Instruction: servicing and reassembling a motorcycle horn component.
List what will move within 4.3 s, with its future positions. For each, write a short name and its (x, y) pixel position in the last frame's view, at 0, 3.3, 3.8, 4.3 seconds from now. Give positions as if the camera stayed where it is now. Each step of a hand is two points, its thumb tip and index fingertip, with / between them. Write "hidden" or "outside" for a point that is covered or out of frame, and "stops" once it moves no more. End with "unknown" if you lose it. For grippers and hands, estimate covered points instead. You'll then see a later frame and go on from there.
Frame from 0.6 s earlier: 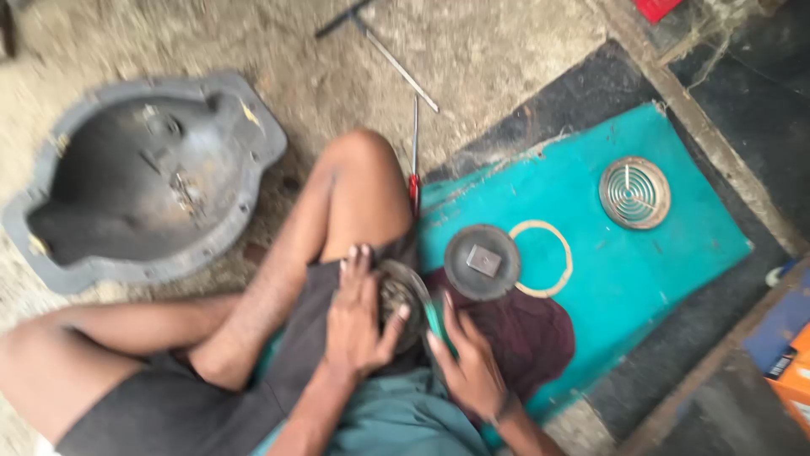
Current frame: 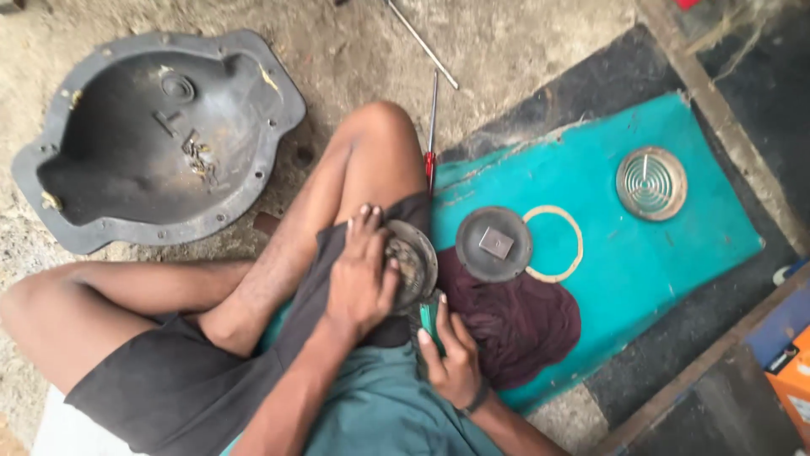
round metal horn housing: (397, 266) hidden hidden (413, 239)

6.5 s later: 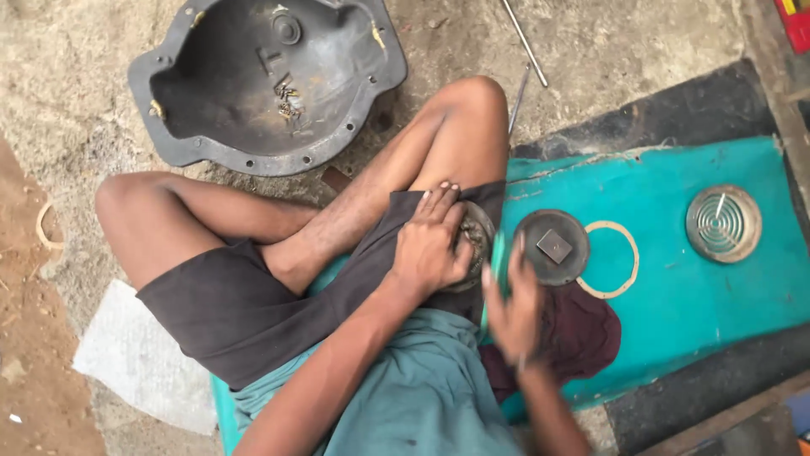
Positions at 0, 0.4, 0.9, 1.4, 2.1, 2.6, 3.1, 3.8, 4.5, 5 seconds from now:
round metal horn housing: (456, 246) (460, 243) (463, 245) (461, 251) (460, 242) (459, 239) (469, 246) (472, 251) (473, 239) (485, 242)
green wire brush: (495, 279) (498, 268) (506, 280) (500, 301) (507, 223) (516, 229) (557, 193) (500, 323) (510, 270) (514, 278)
left hand: (467, 241)/(461, 204) (465, 238)/(459, 202) (468, 240)/(468, 205) (462, 235)/(465, 206) (457, 226)/(458, 199) (457, 224)/(458, 196) (466, 238)/(459, 207) (463, 268)/(481, 240) (480, 244)/(480, 213) (488, 234)/(486, 213)
right hand: (487, 264)/(520, 226) (490, 260)/(521, 228) (498, 271)/(524, 233) (492, 290)/(517, 250) (494, 228)/(533, 206) (511, 221)/(549, 212) (556, 191)/(598, 185) (524, 314)/(509, 285) (515, 266)/(536, 244) (507, 273)/(540, 248)

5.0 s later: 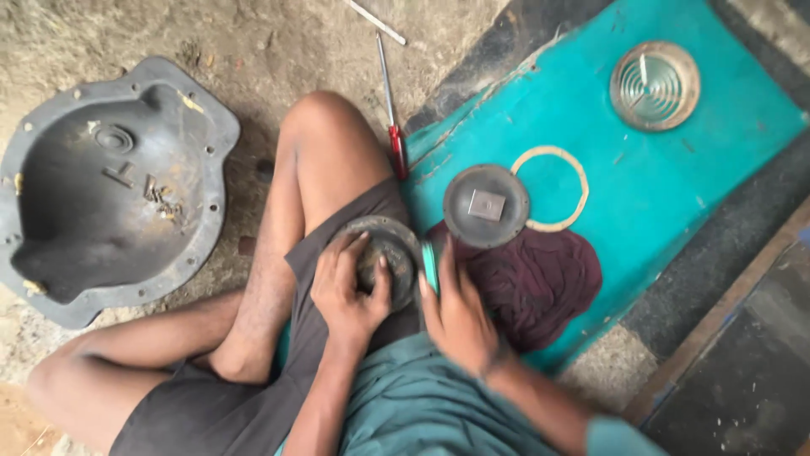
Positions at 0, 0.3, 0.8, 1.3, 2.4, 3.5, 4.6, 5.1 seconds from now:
green wire brush: (430, 279) (415, 268) (425, 305) (415, 262) (420, 259) (408, 206) (451, 287) (445, 278)
left hand: (377, 254)/(362, 235) (375, 255)/(360, 236) (379, 258)/(364, 238) (376, 256)/(361, 237) (379, 252)/(364, 232) (376, 248)/(360, 227) (421, 293)/(411, 240) (397, 285)/(402, 248)
right hand: (421, 277)/(444, 234) (403, 262)/(432, 217) (411, 291)/(439, 246) (406, 271)/(431, 226) (406, 255)/(436, 209) (398, 220)/(420, 185) (470, 266)/(447, 258) (455, 264)/(451, 230)

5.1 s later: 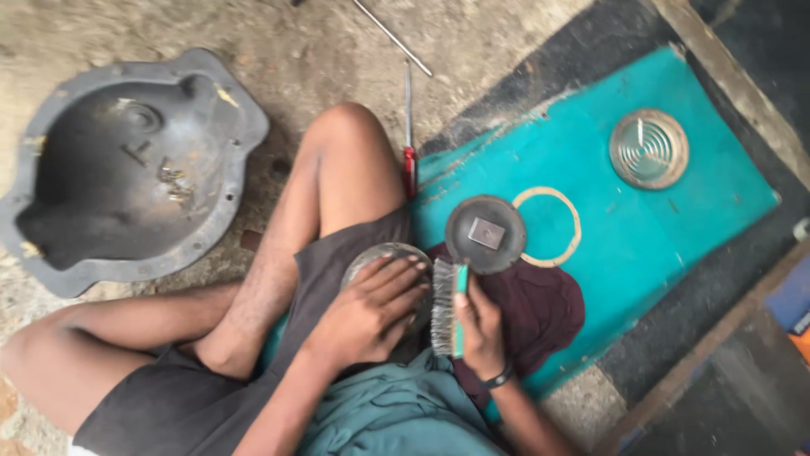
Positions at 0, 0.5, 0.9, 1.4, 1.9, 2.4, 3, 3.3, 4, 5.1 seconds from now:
round metal horn housing: (389, 290) (383, 281) (386, 278) (384, 272) (384, 293) (374, 282) (392, 297) (389, 294) (394, 293) (382, 289)
green wire brush: (451, 309) (407, 234) (429, 242) (439, 249) (492, 185) (477, 307) (447, 338) (434, 256) (449, 335) (432, 333)
left hand: (407, 310)/(418, 275) (396, 305)/(404, 288) (396, 295)/(403, 277) (394, 289)/(398, 271) (401, 308)/(407, 282) (410, 333)/(418, 277) (406, 316)/(399, 274) (406, 315)/(399, 271) (402, 315)/(391, 269) (388, 305)/(358, 282)
right hand: (462, 297)/(461, 264) (401, 251)/(417, 199) (421, 252)/(447, 213) (426, 257)/(457, 227) (494, 172)/(511, 149) (491, 290)/(491, 266) (444, 320)/(452, 279) (427, 266)/(450, 230) (440, 337)/(449, 283) (418, 342)/(431, 286)

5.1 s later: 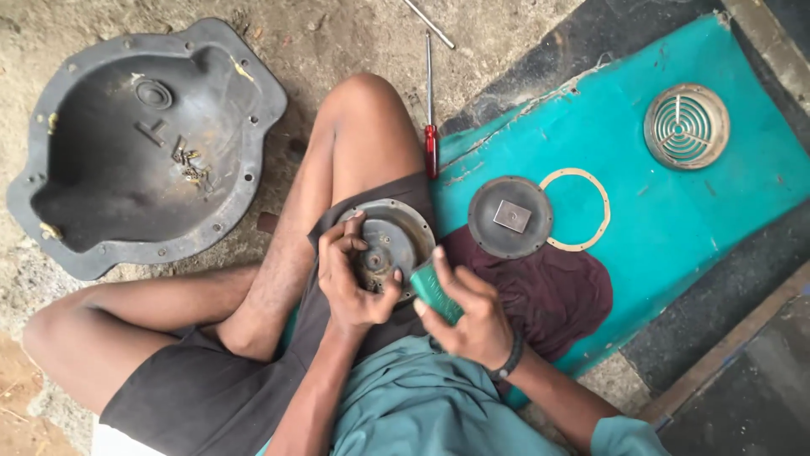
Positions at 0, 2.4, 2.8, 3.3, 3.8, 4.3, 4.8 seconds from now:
round metal horn housing: (385, 250) (299, 403) (276, 348) (352, 358) (384, 370) (298, 384) (328, 345)
green wire brush: (437, 294) (443, 277) (486, 249) (473, 243) (492, 230) (485, 253) (476, 260)
left hand: (390, 266)/(360, 242) outside/(248, 423) (240, 366)/(262, 333) (334, 369)/(349, 349) (355, 391)/(375, 375) (303, 392)/(283, 331) (293, 337)/(289, 319)
right hand: (422, 303)/(435, 245) (454, 253)/(423, 245) (488, 257)/(483, 230) (469, 253)/(476, 220) (485, 237)/(491, 203) (481, 261)/(486, 226) (468, 260)/(472, 237)

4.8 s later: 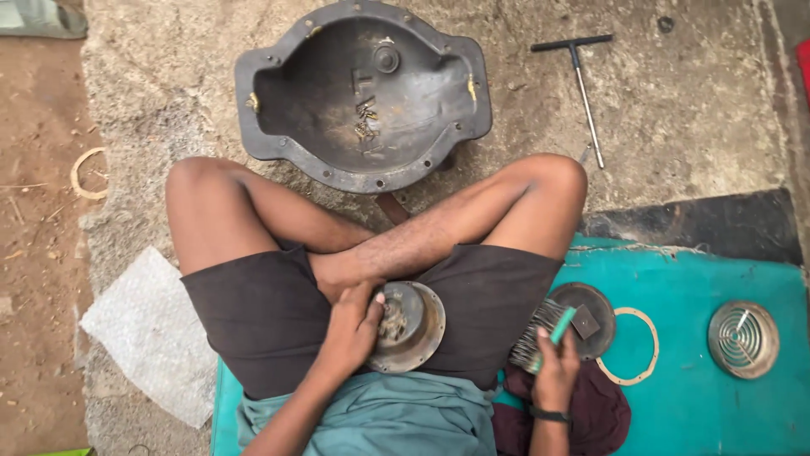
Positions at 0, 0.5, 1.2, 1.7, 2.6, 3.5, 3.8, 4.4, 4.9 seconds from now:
round metal horn housing: (401, 326) (400, 312) (493, 295) (508, 296) (507, 290) (515, 289) (524, 276) (506, 302) (504, 298)
green wire brush: (543, 337) (579, 347) (631, 389) (563, 316) (537, 312) (571, 274) (589, 303) (569, 293) (588, 276)
left hand: (381, 301)/(379, 283) (359, 277)/(359, 258) (455, 256)/(478, 271) (478, 285)/(497, 288) (485, 283)/(499, 288) (496, 276)/(502, 278) (490, 272)/(497, 267) (481, 287)/(488, 296) (477, 286)/(489, 288)
right hand: (539, 332)/(548, 316) (589, 348)/(595, 324) (646, 389)/(670, 361) (547, 314)/(609, 299) (514, 318)/(556, 289) (551, 277)/(592, 255) (570, 309)/(614, 290) (549, 296)/(598, 280) (567, 277)/(628, 270)

